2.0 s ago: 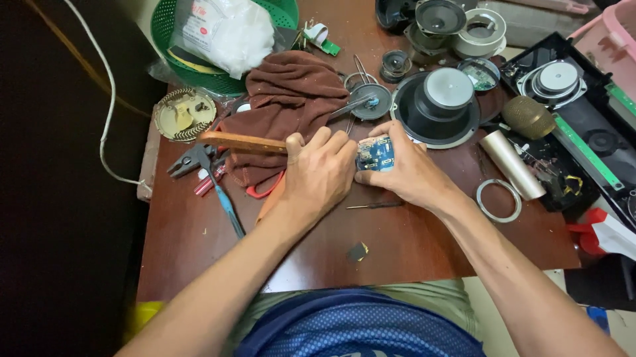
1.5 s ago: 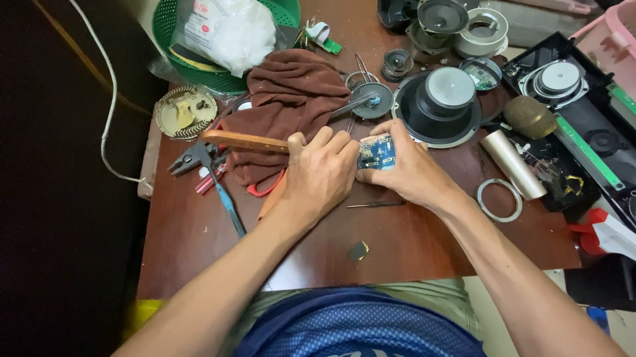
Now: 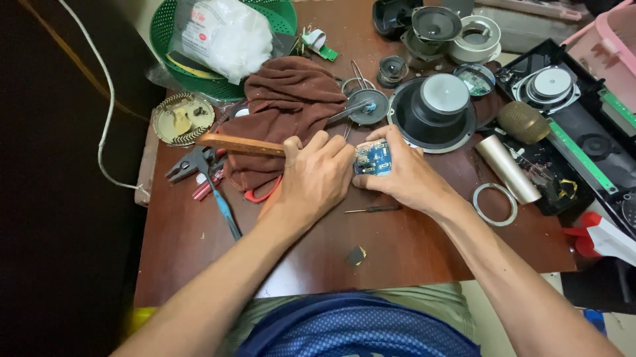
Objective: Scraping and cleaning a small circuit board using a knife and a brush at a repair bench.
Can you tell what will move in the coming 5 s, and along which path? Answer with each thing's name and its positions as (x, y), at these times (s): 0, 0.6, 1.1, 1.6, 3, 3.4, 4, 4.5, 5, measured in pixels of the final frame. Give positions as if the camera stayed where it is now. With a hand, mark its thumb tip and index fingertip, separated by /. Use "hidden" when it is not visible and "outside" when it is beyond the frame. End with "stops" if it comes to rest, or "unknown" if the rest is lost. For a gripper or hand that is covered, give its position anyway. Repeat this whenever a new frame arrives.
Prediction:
wooden-handled knife: (278, 150) (279, 152) (279, 150) (278, 146) (272, 173) (277, 156) (259, 145) (285, 140) (293, 148)
small blue circuit board: (373, 159) (374, 159) (372, 159) (374, 159) (363, 169) (365, 175) (369, 176) stops
left hand: (345, 158)/(343, 165) (346, 161)/(344, 167) (347, 159)/(344, 164) (347, 159)/(344, 166) (339, 188)/(343, 183) (353, 179)/(347, 181) (329, 159)/(333, 165) (348, 169)/(345, 169) (353, 176)/(351, 171)
right hand: (354, 182)/(370, 140) (354, 183)/(369, 140) (355, 184)/(368, 140) (359, 189)/(366, 143) (363, 189)/(359, 185) (368, 176)/(361, 180) (360, 197)/(382, 159) (366, 195)/(376, 153) (358, 193)/(377, 156)

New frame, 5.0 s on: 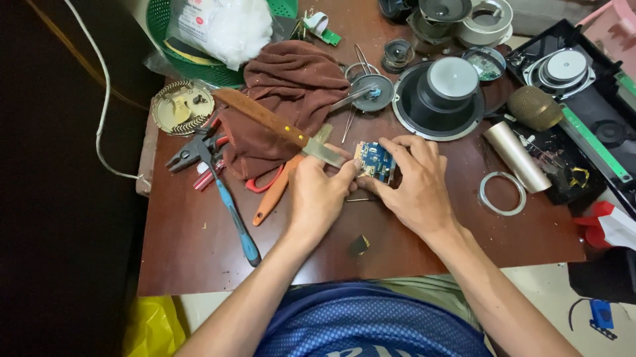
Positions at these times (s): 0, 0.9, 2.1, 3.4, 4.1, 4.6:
wooden-handled knife: (294, 135) (312, 135) (313, 144) stops

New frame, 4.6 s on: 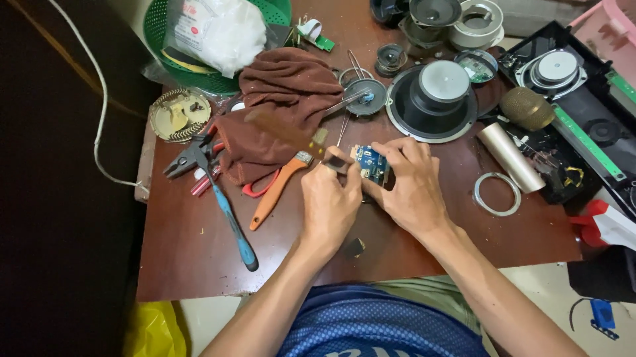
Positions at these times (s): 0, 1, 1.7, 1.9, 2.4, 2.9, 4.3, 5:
wooden-handled knife: (309, 146) (314, 153) (313, 145) (313, 145) (309, 149) (294, 141) (294, 177) (295, 175)
right hand: (362, 182)/(373, 148) (362, 183)/(373, 149) (361, 182)/(373, 150) (361, 182)/(374, 149) (359, 183)/(377, 149) (354, 183)/(384, 149) (352, 181)/(388, 152) (351, 180)/(388, 152)

